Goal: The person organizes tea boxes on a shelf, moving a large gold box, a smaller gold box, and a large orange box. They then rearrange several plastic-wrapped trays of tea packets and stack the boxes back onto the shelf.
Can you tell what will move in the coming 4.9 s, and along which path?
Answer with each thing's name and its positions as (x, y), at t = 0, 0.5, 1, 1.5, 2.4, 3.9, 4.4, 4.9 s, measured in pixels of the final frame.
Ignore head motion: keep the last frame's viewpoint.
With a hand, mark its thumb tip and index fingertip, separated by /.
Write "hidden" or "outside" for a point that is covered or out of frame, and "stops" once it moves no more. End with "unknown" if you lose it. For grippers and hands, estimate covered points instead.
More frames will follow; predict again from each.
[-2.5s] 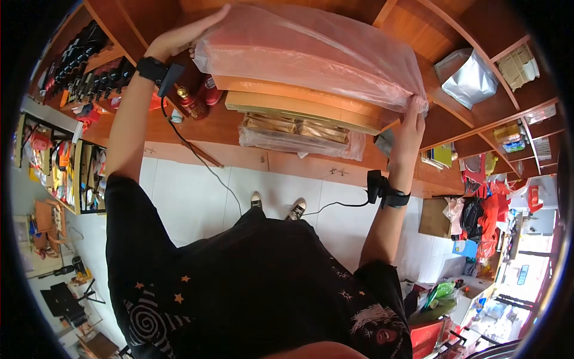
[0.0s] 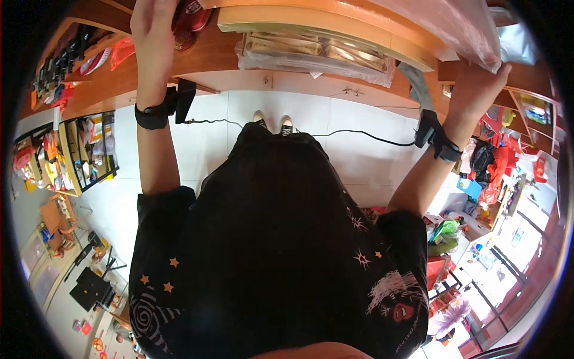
large box wrapped in pink plastic: (422, 16) outside outside outside hidden hidden hidden hidden
large orange box: (341, 5) (341, 5) (341, 5) (341, 5) (341, 5) (341, 5) (341, 5) outside
left hand: (118, 7)/outside outside unknown
right hand: (507, 65)/(485, 32) (498, 51)/(494, 47) (498, 55)/(491, 51) (494, 43)/(473, 24) unknown

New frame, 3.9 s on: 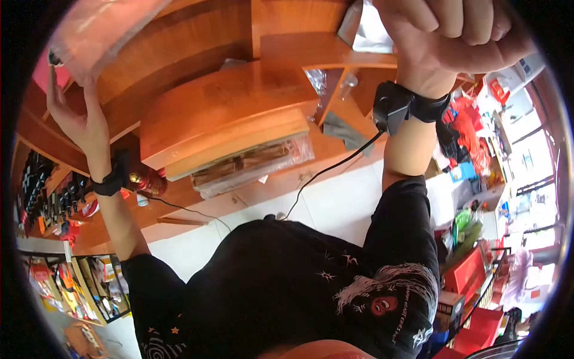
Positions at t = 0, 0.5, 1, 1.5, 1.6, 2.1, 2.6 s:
large box wrapped in pink plastic: (100, 29) (88, 77) stops
left hand: (90, 70)/(56, 71) (138, 142)/(141, 132) (147, 145)/(153, 138) (145, 147)/(153, 139) (145, 146)/(153, 137) (145, 145)/(153, 136) (142, 138)/(153, 133)

